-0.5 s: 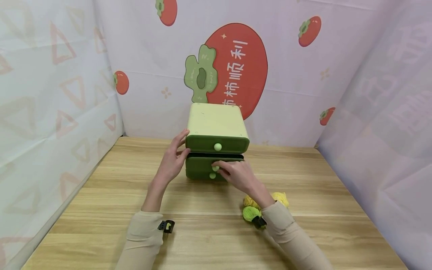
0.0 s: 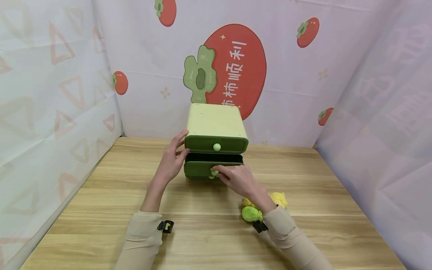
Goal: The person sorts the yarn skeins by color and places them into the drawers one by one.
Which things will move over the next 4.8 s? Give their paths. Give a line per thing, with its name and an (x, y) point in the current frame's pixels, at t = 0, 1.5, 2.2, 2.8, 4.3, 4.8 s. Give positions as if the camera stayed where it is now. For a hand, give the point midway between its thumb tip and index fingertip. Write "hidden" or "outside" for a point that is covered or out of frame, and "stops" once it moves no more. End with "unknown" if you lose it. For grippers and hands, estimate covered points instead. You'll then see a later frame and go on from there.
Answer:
green middle drawer: (213, 169) (213, 174) (214, 177) stops
right hand: (215, 174) (215, 183) (214, 188) (214, 191) (227, 193) (241, 183)

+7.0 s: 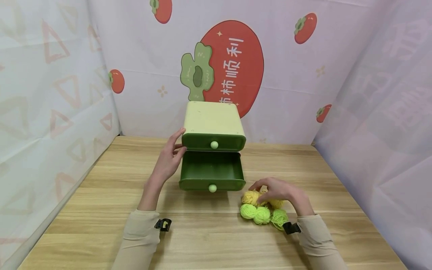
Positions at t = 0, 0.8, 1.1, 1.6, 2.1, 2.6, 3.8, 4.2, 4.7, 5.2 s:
yellow yarn skein: (254, 197) (253, 195) (254, 193) (254, 186) (256, 179) (255, 174) (210, 161) (202, 164) (195, 169) (197, 175)
right hand: (254, 199) (254, 194) (254, 191) (256, 187) (259, 181) (259, 176) (214, 164) (205, 166) (198, 170) (200, 171)

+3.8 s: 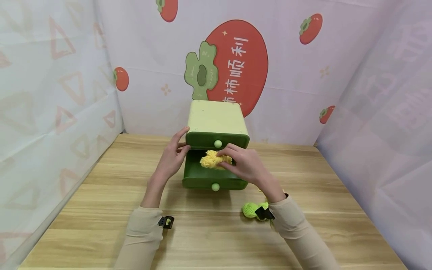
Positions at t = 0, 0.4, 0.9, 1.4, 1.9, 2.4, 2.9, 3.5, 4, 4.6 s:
yellow yarn skein: (214, 160) (206, 163) (199, 167) (201, 174) stops
right hand: (218, 163) (208, 165) (201, 169) (204, 170) (218, 168) (234, 168) (246, 170) (255, 175) (262, 180) (270, 188)

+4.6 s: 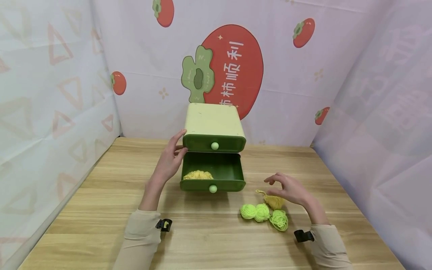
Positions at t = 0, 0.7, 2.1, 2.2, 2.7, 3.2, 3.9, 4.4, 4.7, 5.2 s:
yellow yarn skein: (274, 201) (273, 198) (273, 198) (272, 197) (270, 194) (269, 190) (266, 182) (262, 177) (257, 173) (247, 169)
right hand: (267, 189) (271, 198) (270, 198) (270, 198) (270, 194) (270, 190) (268, 183) (264, 179) (260, 175) (250, 172)

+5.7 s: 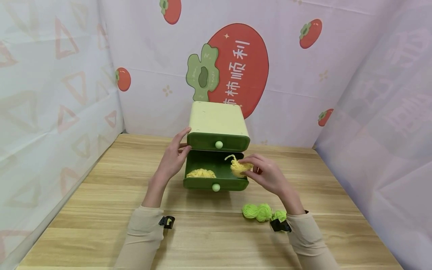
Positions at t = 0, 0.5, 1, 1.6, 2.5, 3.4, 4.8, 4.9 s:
yellow yarn skein: (240, 168) (232, 167) (231, 167) (232, 166) (228, 168) stops
right hand: (241, 170) (232, 170) (230, 170) (230, 170) (230, 170) (229, 180) (214, 196) (214, 196)

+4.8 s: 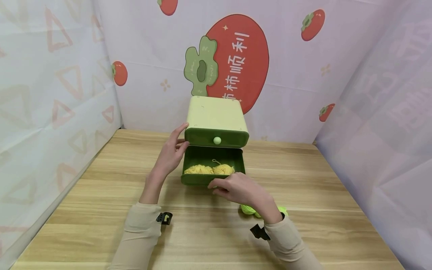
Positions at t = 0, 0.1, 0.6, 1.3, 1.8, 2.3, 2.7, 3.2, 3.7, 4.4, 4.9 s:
green middle drawer: (213, 175) (213, 175) (213, 174) (212, 170) (213, 165) (213, 160) (213, 158) (213, 154) stops
right hand: (211, 193) (211, 193) (212, 186) (211, 181) (212, 174) (212, 168) (212, 164) (213, 160) (212, 158) (208, 169) (206, 171)

